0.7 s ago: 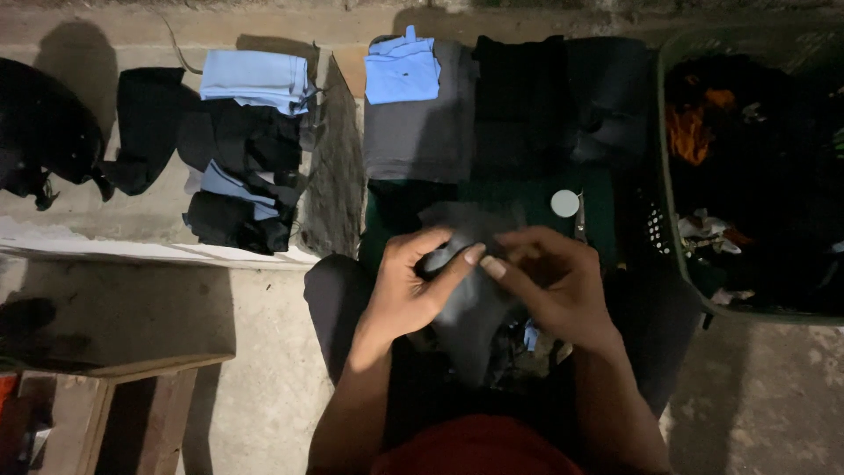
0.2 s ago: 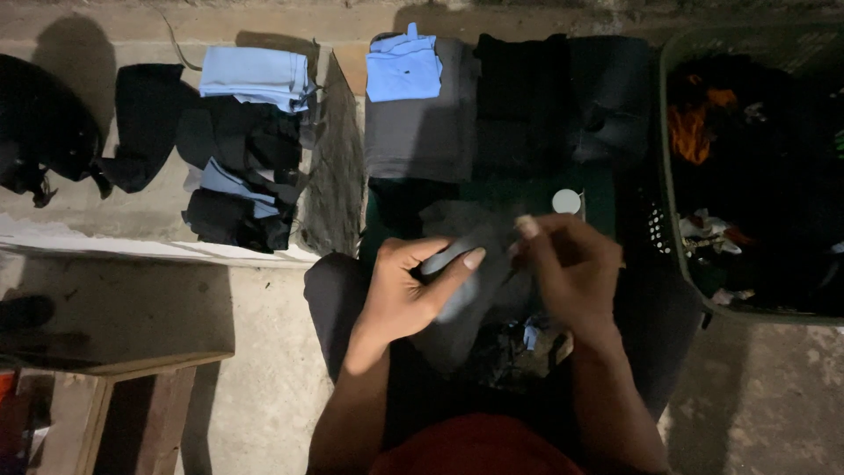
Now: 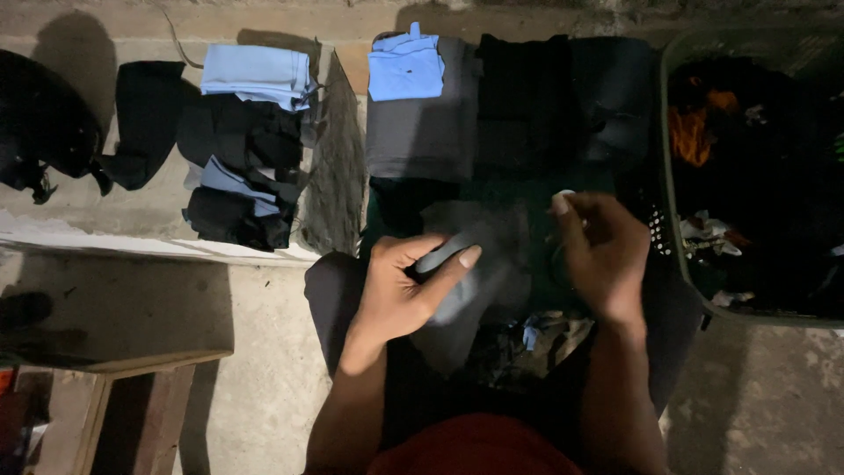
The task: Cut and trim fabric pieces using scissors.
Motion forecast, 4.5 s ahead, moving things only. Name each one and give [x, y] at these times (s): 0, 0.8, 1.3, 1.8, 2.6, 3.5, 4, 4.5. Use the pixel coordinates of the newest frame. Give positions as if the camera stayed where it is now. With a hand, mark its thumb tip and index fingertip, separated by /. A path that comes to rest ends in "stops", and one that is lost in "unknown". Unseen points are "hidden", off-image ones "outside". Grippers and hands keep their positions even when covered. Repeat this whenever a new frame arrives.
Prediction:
dark gray fabric piece: [462, 301] [458, 280] [467, 275] [438, 254] [450, 246] [417, 223] [436, 271] [467, 145]
left hand: [470, 254]/[463, 279] [446, 227]/[449, 229] [427, 223]/[400, 201] [365, 189]/[325, 178] [339, 205]/[340, 219] [378, 196]/[360, 190] [376, 230]/[372, 225] [322, 105]/[314, 171]
right hand: [555, 208]/[555, 201] [512, 293]/[505, 275] [498, 297]/[496, 286] [502, 304]/[507, 274] [588, 229]/[582, 215] [569, 199]/[590, 137] [490, 221]/[476, 212] [626, 107]/[605, 96]

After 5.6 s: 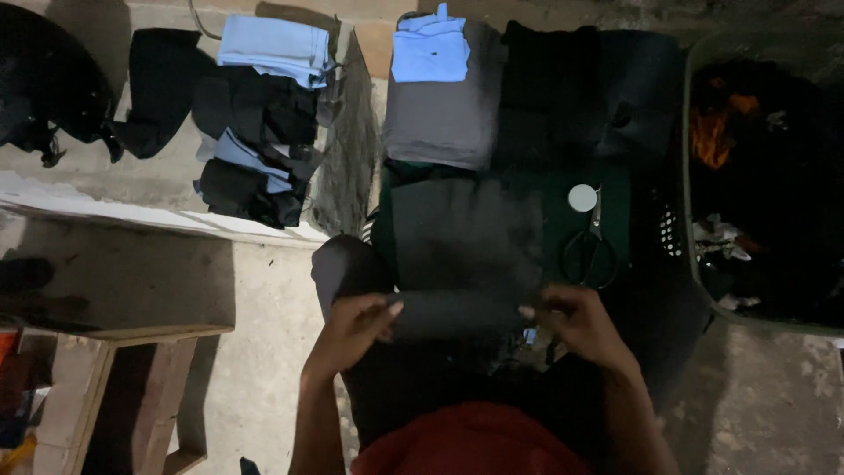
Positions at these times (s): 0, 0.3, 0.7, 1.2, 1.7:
dark gray fabric piece: [462, 317] [458, 246] [458, 234] [456, 234] [464, 221]
left hand: [395, 310]/[394, 316] [398, 216]/[398, 231] [397, 192]/[381, 195] [424, 288]/[433, 262] [423, 220]/[422, 212]
right hand: [527, 318]/[528, 317] [510, 207]/[515, 208] [509, 199]/[524, 190] [488, 286]/[473, 260] [511, 260]/[509, 225]

